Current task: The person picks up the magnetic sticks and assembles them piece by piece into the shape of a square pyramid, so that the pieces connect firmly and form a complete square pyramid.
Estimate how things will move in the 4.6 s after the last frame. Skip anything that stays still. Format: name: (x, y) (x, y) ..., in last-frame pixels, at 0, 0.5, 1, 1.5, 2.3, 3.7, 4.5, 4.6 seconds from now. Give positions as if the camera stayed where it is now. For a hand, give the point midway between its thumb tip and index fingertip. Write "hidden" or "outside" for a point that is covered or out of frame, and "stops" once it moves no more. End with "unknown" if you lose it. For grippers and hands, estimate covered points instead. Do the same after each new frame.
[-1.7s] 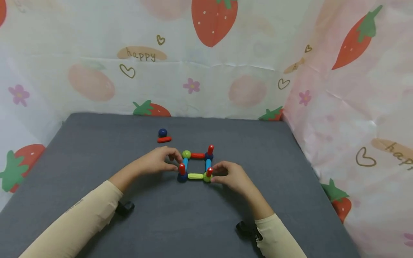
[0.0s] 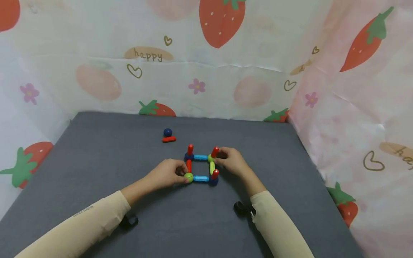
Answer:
red magnetic stick: (169, 139) (169, 139) (169, 139) (169, 139) (169, 140) (172, 146) (180, 162) (183, 166)
left hand: (187, 174) (189, 177) (183, 169) (172, 146) (167, 139) (169, 146) (180, 160) (183, 163)

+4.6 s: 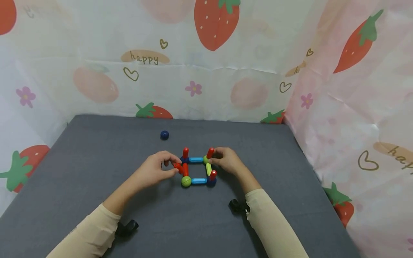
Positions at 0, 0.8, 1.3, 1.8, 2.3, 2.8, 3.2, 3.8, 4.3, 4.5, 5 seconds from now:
red magnetic stick: (179, 168) (182, 178) (182, 179) (182, 179) (182, 179) (183, 179) (185, 177) stops
left hand: (179, 165) (183, 176) (183, 175) (183, 176) (184, 175) (185, 176) (187, 174) stops
right hand: (206, 157) (201, 158) (210, 158) (208, 168) (205, 175) (199, 174) (196, 174) stops

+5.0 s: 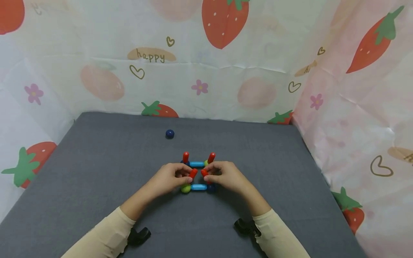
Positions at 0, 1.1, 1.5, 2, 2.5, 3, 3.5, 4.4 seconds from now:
left hand: (191, 173) (188, 155) (191, 157) (193, 160) stops
right hand: (202, 172) (213, 157) (207, 155) (203, 159) (201, 163) (200, 164) (206, 164) (208, 182)

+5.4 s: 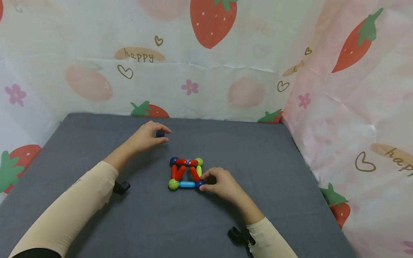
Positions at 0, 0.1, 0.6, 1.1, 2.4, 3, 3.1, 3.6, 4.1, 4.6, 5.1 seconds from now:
dark blue magnetic ball: (160, 133) (160, 133) (160, 134) (160, 134) (173, 137) (181, 149) (182, 152) (187, 162) stops
left hand: (170, 136) (168, 133) (162, 132) (163, 132) (175, 137) (181, 149) (182, 152) (188, 160) stops

